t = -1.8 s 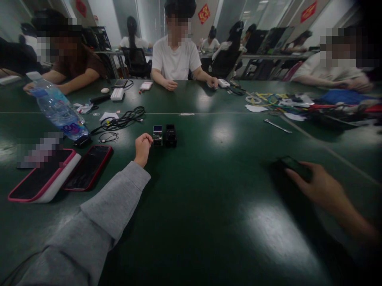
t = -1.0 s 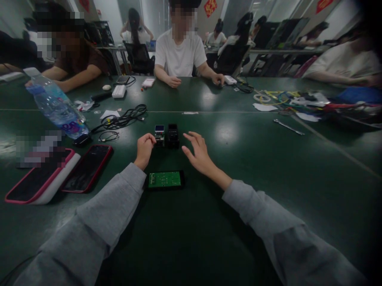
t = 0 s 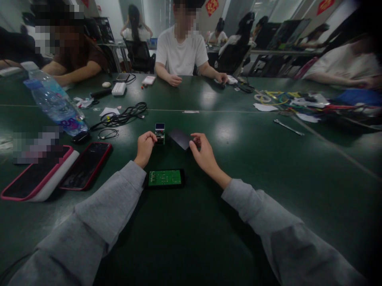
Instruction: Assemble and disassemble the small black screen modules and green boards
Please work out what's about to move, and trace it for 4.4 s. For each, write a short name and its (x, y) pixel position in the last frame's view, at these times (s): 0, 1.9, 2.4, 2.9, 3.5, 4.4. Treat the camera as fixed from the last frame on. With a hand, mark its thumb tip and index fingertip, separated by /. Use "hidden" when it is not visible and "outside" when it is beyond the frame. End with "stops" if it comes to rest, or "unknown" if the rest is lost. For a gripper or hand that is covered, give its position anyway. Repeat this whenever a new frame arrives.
green circuit board with small screen: (160, 133) (160, 133) (162, 134) (164, 137) (171, 146) (180, 145)
left hand: (152, 141)/(156, 141) (151, 138)/(156, 136) (152, 138)/(158, 136) (157, 140)/(163, 139) (150, 138)/(154, 136) (152, 138)/(156, 137)

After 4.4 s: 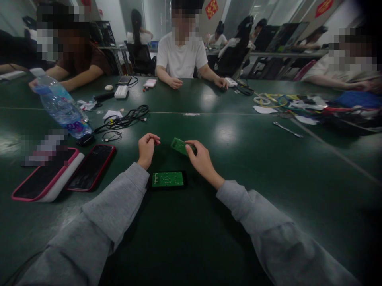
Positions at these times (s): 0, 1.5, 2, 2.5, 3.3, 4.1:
black module case: hidden hidden hidden (312, 172) (199, 142) (198, 144)
green circuit board with small screen: (182, 147) hidden hidden (299, 182) (190, 152) (191, 162)

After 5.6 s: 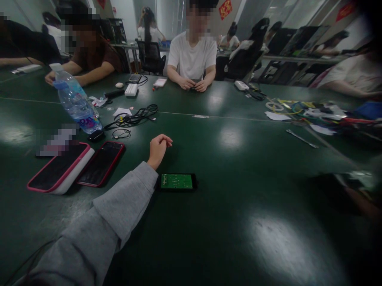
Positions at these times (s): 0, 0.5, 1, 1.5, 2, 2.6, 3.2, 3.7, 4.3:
green circuit board with small screen: hidden hidden hidden (193, 143) (188, 151) stops
left hand: (165, 142)/(171, 142) (165, 142)/(171, 142) (165, 142)/(171, 142) (175, 139)/(176, 135) (182, 143)/(182, 137) (182, 143)/(182, 139) (181, 144)/(181, 138) (180, 148)/(181, 139) (179, 148)/(181, 139)

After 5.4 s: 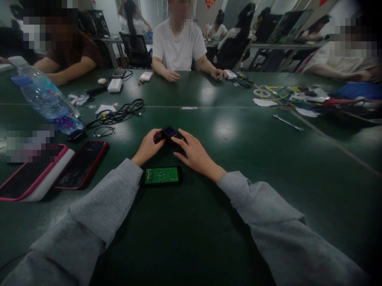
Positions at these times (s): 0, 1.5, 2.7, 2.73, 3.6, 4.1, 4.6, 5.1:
black module case: (171, 135) (188, 129) (181, 134) stops
black module case: (162, 176) (162, 176) (162, 176) (162, 176) (162, 176) (164, 177) (201, 165) (217, 139)
green circuit board with small screen: (161, 175) (161, 175) (161, 175) (161, 175) (161, 175) (162, 175) (200, 163) (216, 137)
left hand: (165, 140)/(164, 132) (167, 139)/(166, 128) (173, 147)/(170, 130) (173, 147)/(169, 129) (171, 147)/(167, 128) (172, 147)/(168, 128) (172, 146)/(169, 128) (172, 146)/(173, 133)
right hand: (177, 153)/(173, 138) (181, 149)/(175, 140) (186, 142)/(181, 133) (185, 142)/(181, 133) (182, 145)/(179, 136) (167, 185)/(164, 163) (206, 176)/(205, 157) (218, 147)/(224, 135)

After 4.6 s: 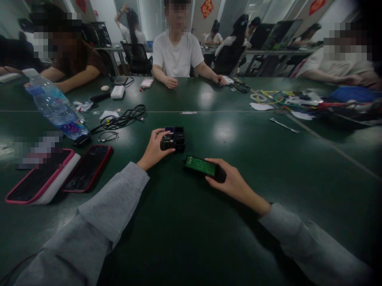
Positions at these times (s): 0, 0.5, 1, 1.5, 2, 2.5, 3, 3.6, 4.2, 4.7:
black module case: (202, 168) (216, 142) (212, 143) (211, 139) (209, 136) (194, 137) (192, 137) (192, 137) (193, 137) (207, 127)
green circuit board with small screen: (201, 165) (216, 141) (212, 141) (211, 141) hidden hidden hidden hidden hidden (194, 138)
left hand: (174, 150)/(170, 133) (174, 149)/(175, 137) (174, 151)/(180, 141) stops
right hand: (207, 178)/(206, 160) (218, 151)/(223, 138) (212, 152)/(219, 140) (214, 148)/(216, 136) (211, 145)/(214, 132) (194, 148)/(196, 134) (190, 147)/(192, 134) (189, 151)/(191, 132) (190, 146)/(193, 133) (208, 136)/(213, 121)

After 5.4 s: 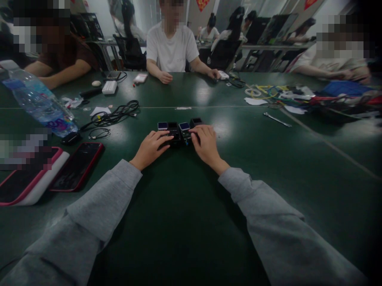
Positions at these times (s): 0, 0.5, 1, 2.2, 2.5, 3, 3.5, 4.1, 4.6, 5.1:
black module case: (198, 125) (199, 128) (199, 128) (196, 127) (195, 128) (194, 132) stops
left hand: (168, 146)/(174, 137) (168, 146)/(173, 137) (168, 146)/(173, 137) (168, 145)/(174, 137) (167, 146)/(173, 137) (167, 145)/(173, 137) (168, 145)/(174, 137) (168, 143)/(171, 136) (157, 141)/(157, 139) (157, 142)/(157, 139)
right hand: (194, 135)/(191, 132) (184, 146)/(182, 134) (187, 145)/(180, 134) (194, 138)/(187, 130) (200, 133)/(195, 126) (197, 134)/(190, 129) (198, 135)/(191, 132) (198, 134)/(191, 131) (196, 135)/(191, 130) (195, 136)/(190, 130)

